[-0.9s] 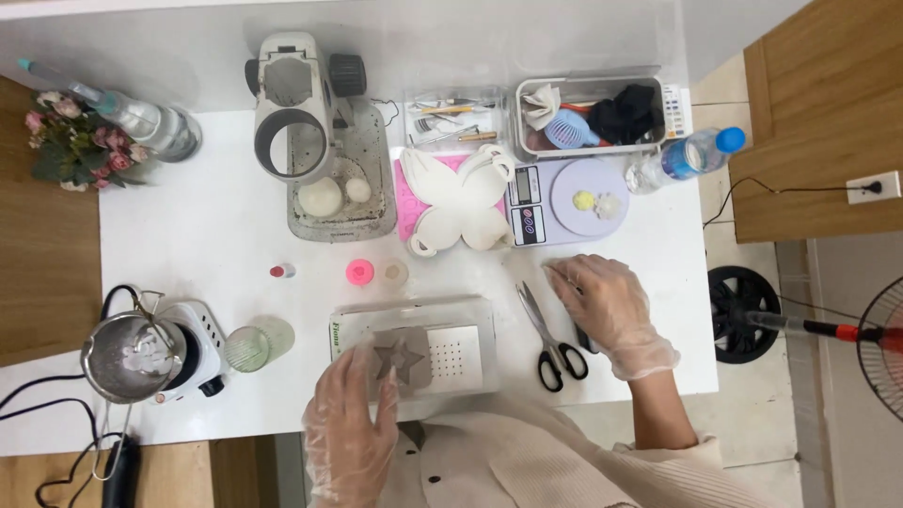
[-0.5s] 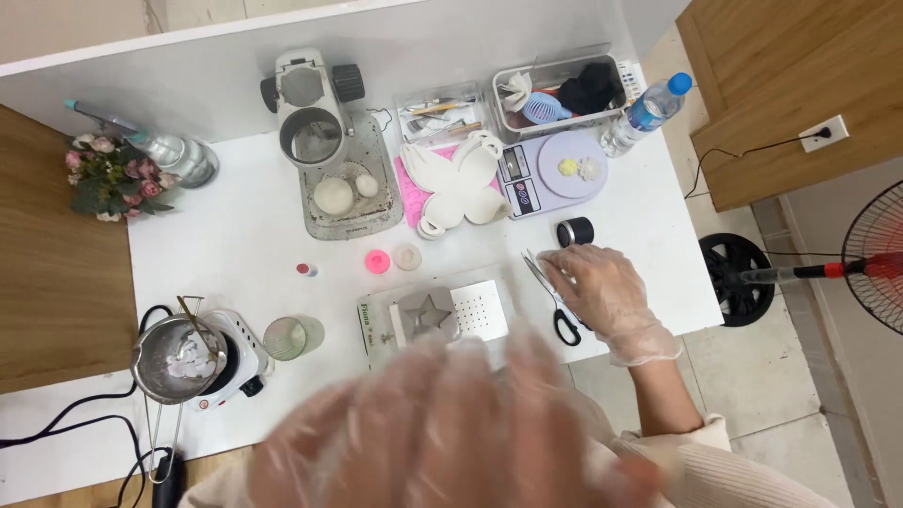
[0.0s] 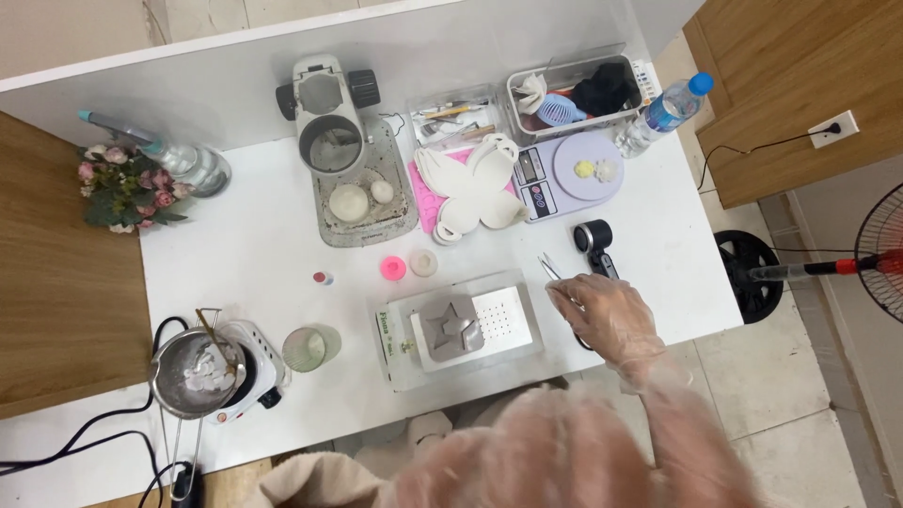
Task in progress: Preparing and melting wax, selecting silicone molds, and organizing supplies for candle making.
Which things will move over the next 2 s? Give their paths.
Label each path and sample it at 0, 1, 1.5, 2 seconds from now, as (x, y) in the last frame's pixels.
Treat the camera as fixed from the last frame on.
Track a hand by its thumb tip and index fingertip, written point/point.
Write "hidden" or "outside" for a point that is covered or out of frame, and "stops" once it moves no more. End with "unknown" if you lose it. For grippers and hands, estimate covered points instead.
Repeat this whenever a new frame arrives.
right hand: (555, 296)/(555, 290) (547, 231)/(543, 218) (542, 215)/(535, 199) (525, 123)/(513, 120)

